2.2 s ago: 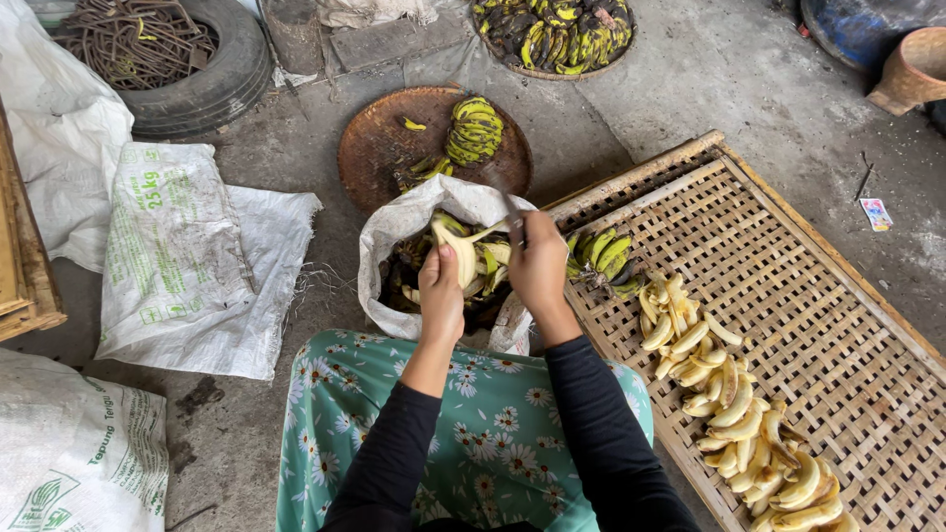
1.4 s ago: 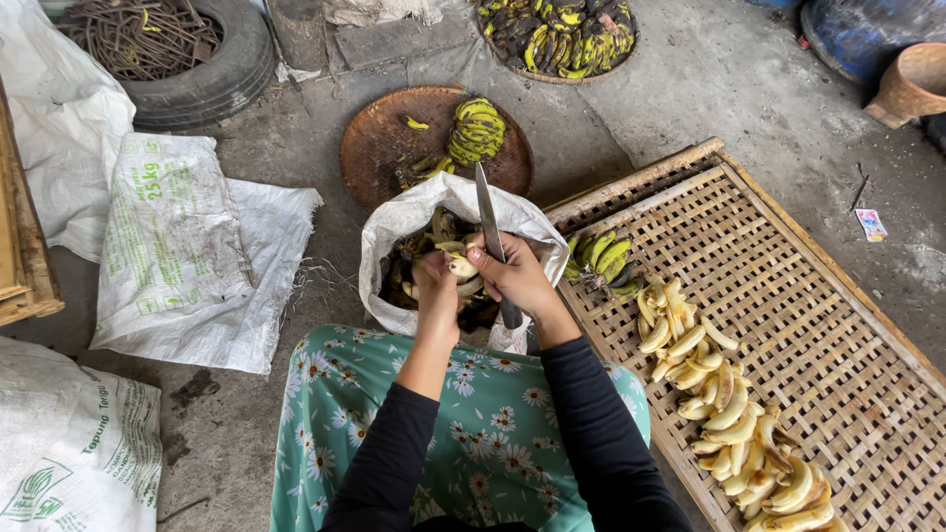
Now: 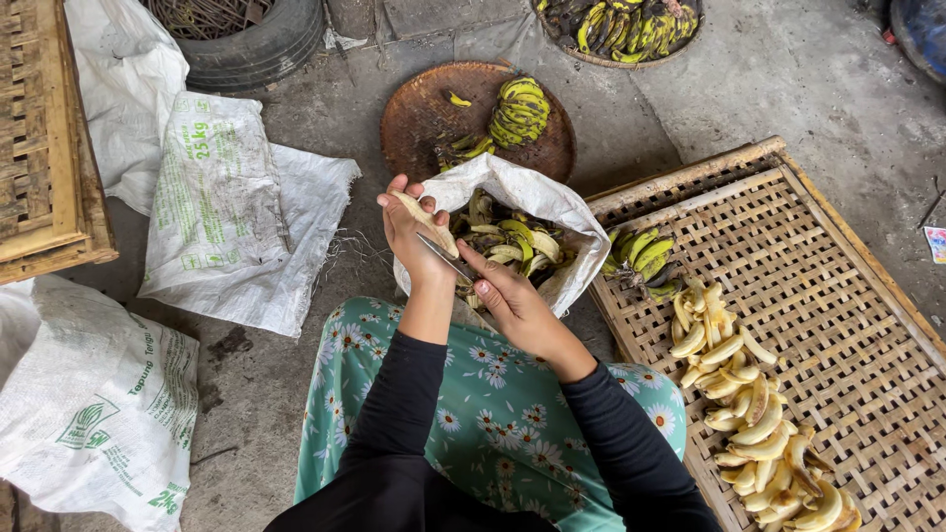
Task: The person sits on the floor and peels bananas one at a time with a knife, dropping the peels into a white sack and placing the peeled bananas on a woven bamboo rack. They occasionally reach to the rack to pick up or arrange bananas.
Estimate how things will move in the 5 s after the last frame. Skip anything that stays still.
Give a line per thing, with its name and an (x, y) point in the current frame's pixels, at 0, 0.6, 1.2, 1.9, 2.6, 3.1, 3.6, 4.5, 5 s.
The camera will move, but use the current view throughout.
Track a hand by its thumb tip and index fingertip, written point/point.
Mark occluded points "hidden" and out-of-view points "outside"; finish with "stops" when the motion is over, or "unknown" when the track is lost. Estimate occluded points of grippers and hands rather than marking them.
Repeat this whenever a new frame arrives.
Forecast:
kitchen knife with dark handle: (455, 266) (453, 256) (457, 228) (792, 255) (886, 399) (854, 367) (629, 197) (536, 240) (533, 246)
long banana: (426, 225) (446, 237) (478, 255) (646, 271) (660, 322) hidden hidden hidden hidden
small bruised banana: (653, 254) (653, 254) (653, 254) (653, 254) (653, 254) (657, 251) (642, 228) (505, 230) (439, 207)
left hand: (376, 200)/(400, 182) (400, 204)/(424, 196) (449, 215)/(470, 210) (666, 248)/(665, 253) (650, 310)/(668, 278) (642, 246)/(648, 250) (607, 242)/(607, 201) (495, 235)/(501, 216) (449, 211)/(418, 187)
right hand: (475, 286)/(463, 246) (483, 280)/(469, 242) (492, 268)/(484, 228) (774, 273)/(857, 259) (886, 394)/(944, 405) (858, 360)/(900, 360) (630, 227)/(646, 193) (545, 225)/(521, 236) (540, 219)/(527, 235)

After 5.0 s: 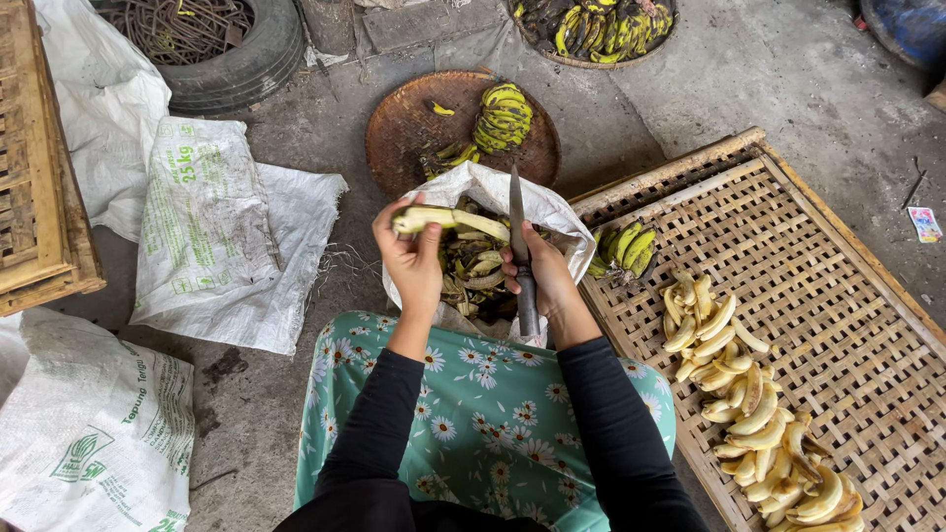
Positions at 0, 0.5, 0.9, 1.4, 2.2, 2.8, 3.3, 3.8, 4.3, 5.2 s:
kitchen knife with dark handle: (522, 251) (500, 229) (564, 236) (581, 233) (513, 230) (515, 243) (548, 234) (553, 237) (545, 236) (577, 233)
small bruised banana: (423, 219) (479, 245) (455, 235) (438, 237) (482, 266) (482, 241) (497, 235) (494, 255) (492, 255) (463, 242)
left hand: (435, 221)/(403, 200) (488, 254)/(485, 235) (445, 236)/(436, 216) (394, 235)/(409, 219) (450, 242)/(477, 228) (471, 236)/(479, 213) (496, 238)/(503, 220) (476, 235)/(489, 238) (488, 246)/(501, 249) (462, 239)/(468, 225)
right hand: (528, 224)/(515, 240) (484, 251)/(491, 229) (553, 215)/(547, 232) (571, 214)/(566, 220) (508, 246)/(511, 241) (492, 246)/(494, 230) (526, 226)/(519, 231) (537, 223)/(530, 226) (525, 234)/(522, 234) (555, 215)/(552, 221)

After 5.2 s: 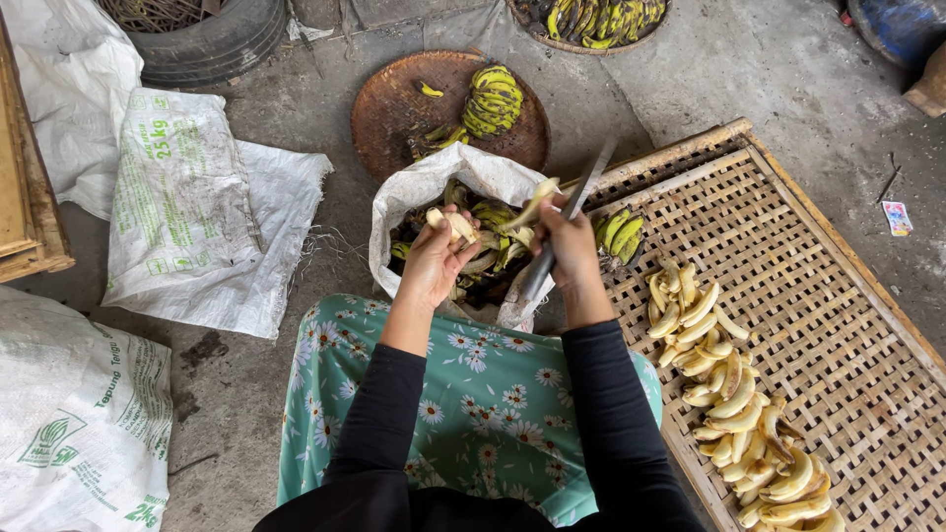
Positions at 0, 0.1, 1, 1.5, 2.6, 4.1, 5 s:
kitchen knife with dark handle: (566, 219) (534, 235) (457, 230) (469, 229) (565, 291) (596, 221) (606, 233)
small bruised banana: (452, 225) (452, 223) (444, 217) (446, 203) (420, 225) (583, 228) (565, 219)
left hand: (450, 222)/(457, 209) (450, 220)/(454, 206) (435, 205)/(452, 200) (435, 203)/(451, 180) (429, 215)/(427, 206) (592, 232)/(596, 228) (544, 209)/(557, 204)
right hand: (544, 200)/(541, 206) (525, 206)/(539, 186) (471, 250)/(461, 211) (478, 243)/(470, 206) (497, 233)/(513, 192) (593, 249)/(600, 236) (605, 240)/(612, 209)

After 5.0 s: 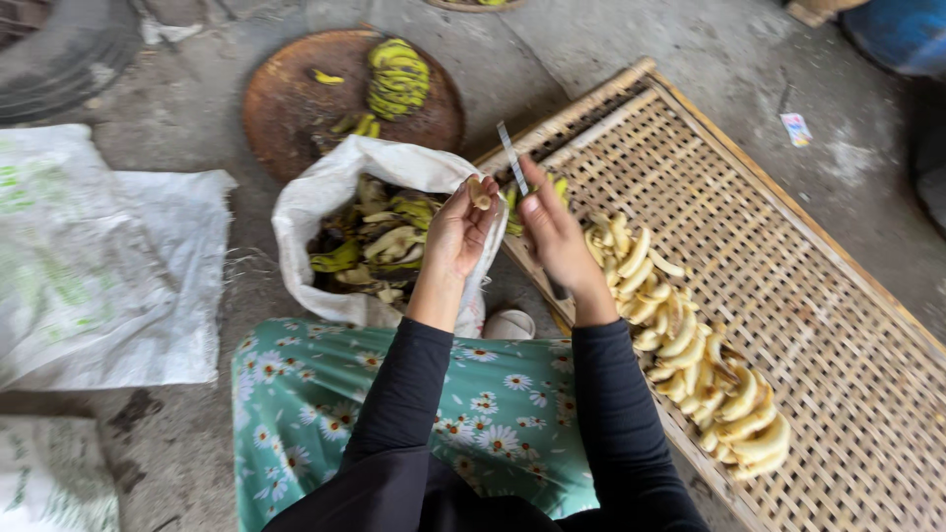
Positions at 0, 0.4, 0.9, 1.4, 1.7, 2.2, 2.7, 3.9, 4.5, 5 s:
kitchen knife with dark handle: (528, 199) (411, 223) (404, 211) (384, 182) (446, 232) (579, 215) (669, 234) (636, 211) (430, 184) (434, 211)
small bruised banana: (479, 195) (403, 199) (398, 196) (400, 198) (412, 196) (553, 153) (590, 251) (575, 261) stops
green banana: hidden hidden hidden hidden hidden hidden (545, 204) (541, 179) (426, 191) (383, 200)
left hand: (463, 186)/(476, 177) (393, 189)/(413, 183) (388, 190)/(398, 169) (388, 196)/(392, 169) (412, 195)/(419, 175) (550, 148)/(570, 135) (586, 245)/(570, 211) (554, 186)/(537, 153) (420, 189)/(419, 155) (379, 204)/(375, 177)
right hand: (527, 207)/(530, 173) (430, 243)/(412, 193) (427, 231)/(413, 183) (422, 225)/(415, 179) (438, 227)/(447, 166) (594, 199)/(599, 157) (689, 212)/(718, 201) (648, 191)/(669, 170) (435, 204)/(448, 158) (439, 172)/(425, 199)

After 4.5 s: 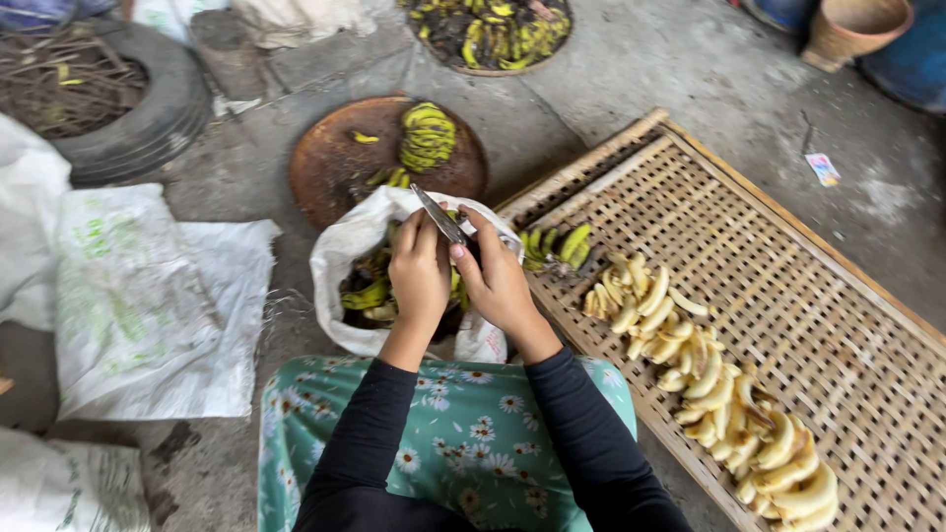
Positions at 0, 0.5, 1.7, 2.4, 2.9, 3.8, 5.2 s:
kitchen knife with dark handle: (451, 229) (456, 254) (465, 240) (481, 231) (530, 211) (378, 288) (537, 311)
green banana: (448, 236) (406, 246) (417, 260) (427, 278) (372, 263) (346, 256) (427, 273)
left hand: (442, 234)/(441, 204) (405, 248)/(402, 225) (406, 254)/(414, 252) (442, 296)/(426, 251) (396, 269)/(374, 249) (309, 238)/(326, 225) (427, 237)/(430, 220)
right hand: (455, 247)/(467, 206) (461, 219)/(448, 244) (444, 242)/(436, 236) (456, 226)/(453, 234) (508, 194)/(504, 197) (400, 304)/(382, 268) (463, 261)/(450, 214)

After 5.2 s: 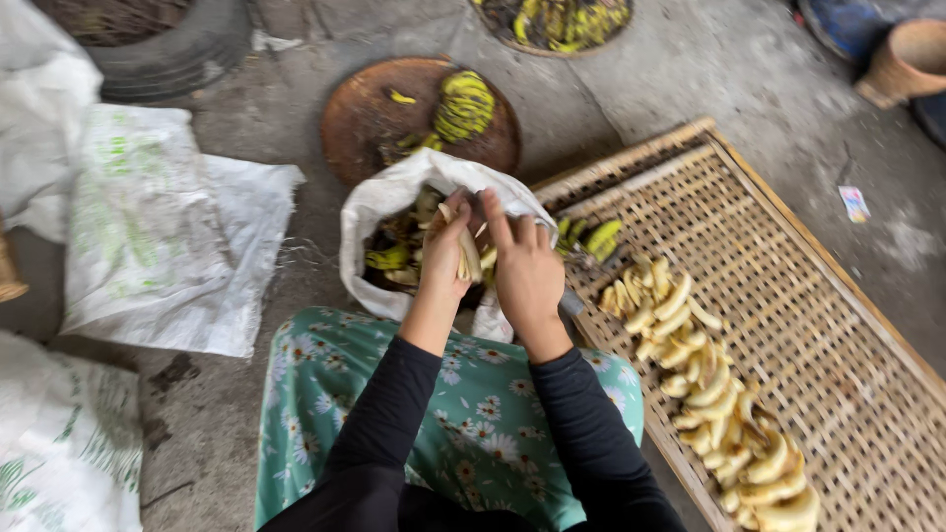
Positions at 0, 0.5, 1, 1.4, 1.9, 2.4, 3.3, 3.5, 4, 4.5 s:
kitchen knife with dark handle: (565, 299) (819, 331) (787, 343) (784, 334) (775, 315) (771, 312) (524, 216) (482, 216) (489, 231) (457, 211)
green banana: (461, 244) (685, 295) (676, 298) stops
green banana: (602, 236) (602, 236) (604, 235) (590, 229) (573, 223) (603, 242) (537, 212) (492, 214) (435, 217) (415, 210)
small bunch of green bananas: (587, 241) (587, 241) (572, 241) (580, 248) (573, 235) (564, 248) (584, 239) stops
left hand: (461, 208)/(465, 191) (685, 321)/(673, 287) (592, 238)/(581, 212) (588, 231)/(572, 220) (579, 235)/(562, 213) (576, 255)/(611, 218) (511, 221)/(517, 191) (473, 223)/(483, 196) (430, 219)/(424, 196) (424, 211)/(412, 189)
right hand: (498, 237)/(495, 188) (804, 333)/(843, 337) (795, 335)/(824, 336) (791, 328)/(814, 328) (784, 305)/(810, 306) (777, 303)/(801, 300) (525, 235)/(547, 186) (485, 237)/(505, 190) (500, 198)/(482, 222) (440, 229)/(448, 209)

